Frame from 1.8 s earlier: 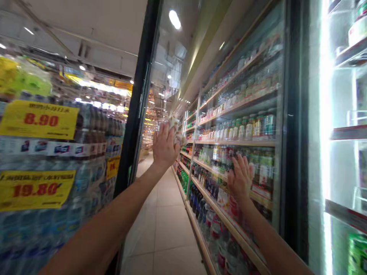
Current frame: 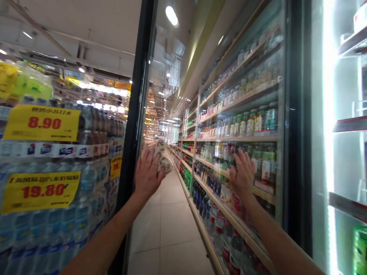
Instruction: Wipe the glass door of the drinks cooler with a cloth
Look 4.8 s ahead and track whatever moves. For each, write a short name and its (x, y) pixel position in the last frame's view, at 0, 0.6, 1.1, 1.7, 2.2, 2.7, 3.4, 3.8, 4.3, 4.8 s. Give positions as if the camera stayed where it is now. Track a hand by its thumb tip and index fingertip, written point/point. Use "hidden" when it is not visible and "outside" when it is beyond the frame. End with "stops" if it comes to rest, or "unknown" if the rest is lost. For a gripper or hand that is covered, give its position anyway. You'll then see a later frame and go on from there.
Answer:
crumpled whitish cloth: (162, 159) (172, 192) (160, 153) (186, 168) (180, 161) (197, 175) (209, 167) (207, 169) (190, 152) (187, 173)
left hand: (166, 171)/(166, 156) (169, 194)/(174, 180) (167, 166)/(165, 152) (185, 176)/(189, 162) (181, 175)/(183, 161) (190, 182)/(197, 171) (205, 175)/(211, 163) (203, 175)/(210, 165) (193, 164)/(195, 150) (180, 179)/(188, 166)

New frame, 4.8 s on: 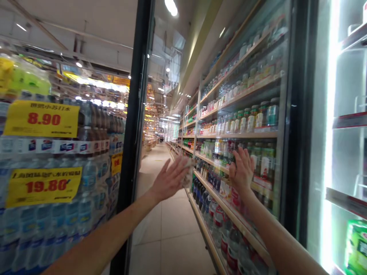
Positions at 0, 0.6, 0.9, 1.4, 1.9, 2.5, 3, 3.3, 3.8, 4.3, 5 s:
crumpled whitish cloth: (185, 170) (158, 162) (164, 166) (180, 159) (223, 151) (259, 169) (252, 170) (226, 171) (229, 184) (261, 200) (224, 208)
left hand: (179, 177)/(186, 164) (159, 177)/(161, 162) (163, 178)/(164, 162) (183, 175)/(175, 151) (166, 170)/(164, 156) (166, 171)/(163, 156) (166, 172)/(164, 157) (171, 181)/(168, 166) (172, 183)/(168, 168) (172, 198)/(169, 183) (175, 205)/(171, 187)
right hand: (232, 164)/(233, 151) (231, 164)/(232, 152) (232, 165)/(233, 152) (186, 171)/(182, 155) (215, 159)/(215, 148) (243, 170)/(249, 160) (239, 175)/(244, 164) (216, 181)/(217, 169) (220, 195)/(221, 182) (249, 203)/(256, 191) (216, 222)/(213, 206)

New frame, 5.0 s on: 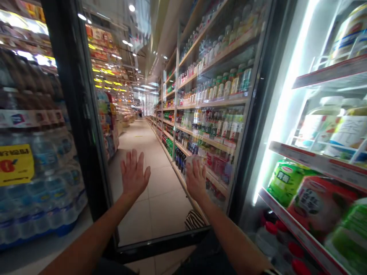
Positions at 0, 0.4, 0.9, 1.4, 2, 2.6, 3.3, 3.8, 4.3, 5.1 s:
crumpled whitish cloth: (194, 164) (205, 158) (205, 153) (205, 153) (187, 154) (191, 147) (235, 141) (213, 137) (218, 133) (201, 164)
left hand: (149, 167)/(142, 152) (147, 173)/(144, 160) (145, 174)/(144, 161) (146, 174)/(145, 161) (146, 175)/(144, 161) (151, 163)/(152, 150) (151, 163)/(151, 149) (150, 163)/(151, 150) (149, 164)/(151, 152) (154, 177)/(154, 163)
right hand: (187, 175)/(185, 164) (196, 166)/(199, 155) (195, 160)/(200, 148) (194, 159)/(201, 147) (182, 162)/(181, 150) (186, 157)/(182, 146) (222, 145)/(230, 135) (203, 144)/(207, 132) (207, 141)/(213, 130) (195, 173)/(195, 161)

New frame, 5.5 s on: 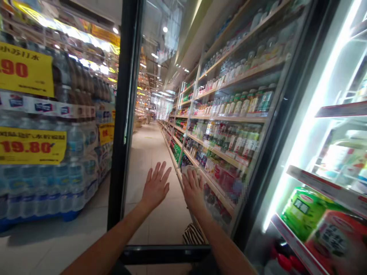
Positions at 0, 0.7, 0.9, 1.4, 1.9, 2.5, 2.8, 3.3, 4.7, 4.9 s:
crumpled whitish cloth: (190, 175) (205, 162) (165, 172) (166, 174) (189, 163) (227, 162) (215, 165) (217, 162) (214, 159) (234, 158)
left hand: (167, 182)/(171, 169) (148, 175)/(147, 159) (147, 175)/(146, 159) (144, 177)/(145, 161) (162, 173)/(163, 159) stops
right hand: (190, 185)/(186, 174) (195, 170)/(198, 159) (167, 185)/(160, 176) (169, 183)/(161, 175) (189, 172)/(184, 162) (214, 167)/(219, 157) (209, 173)/(209, 162) (210, 169)/(210, 158) (207, 165)/(208, 154) (225, 162)/(230, 151)

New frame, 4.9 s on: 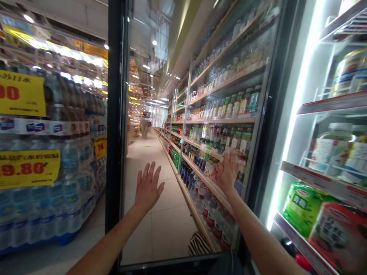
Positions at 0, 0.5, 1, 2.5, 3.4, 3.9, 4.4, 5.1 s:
crumpled whitish cloth: (229, 160) (194, 160) (219, 159) (201, 164) (200, 163) (202, 164) (193, 161) (213, 161)
left hand: (162, 181)/(160, 168) (158, 181)/(160, 167) (159, 182)/(160, 168) (162, 181)/(159, 168) (168, 178)/(167, 164) (167, 177)/(167, 164) (165, 180)/(166, 166) (165, 180)/(165, 166)
right hand: (221, 164)/(224, 153) (192, 169)/(188, 159) (214, 166)/(214, 155) (198, 174)/(195, 163) (196, 173)/(193, 161) (197, 174)/(194, 163) (188, 173)/(185, 161) (208, 170)/(207, 159)

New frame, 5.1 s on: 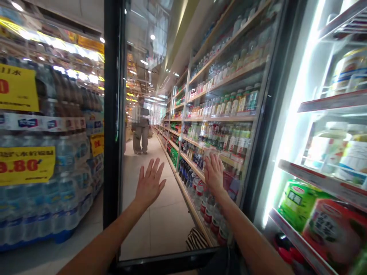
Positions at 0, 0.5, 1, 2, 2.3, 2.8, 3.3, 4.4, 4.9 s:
crumpled whitish cloth: (212, 159) (177, 167) (162, 180) (129, 192) (141, 124) (143, 106) (213, 119) (230, 136) (239, 143)
left hand: (164, 178)/(164, 164) (161, 178)/(163, 164) (147, 178)/(145, 163) (112, 181)/(113, 165) (120, 166)/(120, 151) (118, 153)/(115, 135) (141, 147)/(140, 131) (168, 143)/(162, 127) (172, 152)/(168, 137)
right hand: (207, 168)/(205, 157) (178, 180)/(171, 170) (166, 191)/(157, 183) (130, 203)/(122, 199) (143, 141)/(134, 130) (144, 125)/(136, 113) (201, 125)/(205, 114) (222, 144)/(225, 134) (228, 150)/(234, 139)

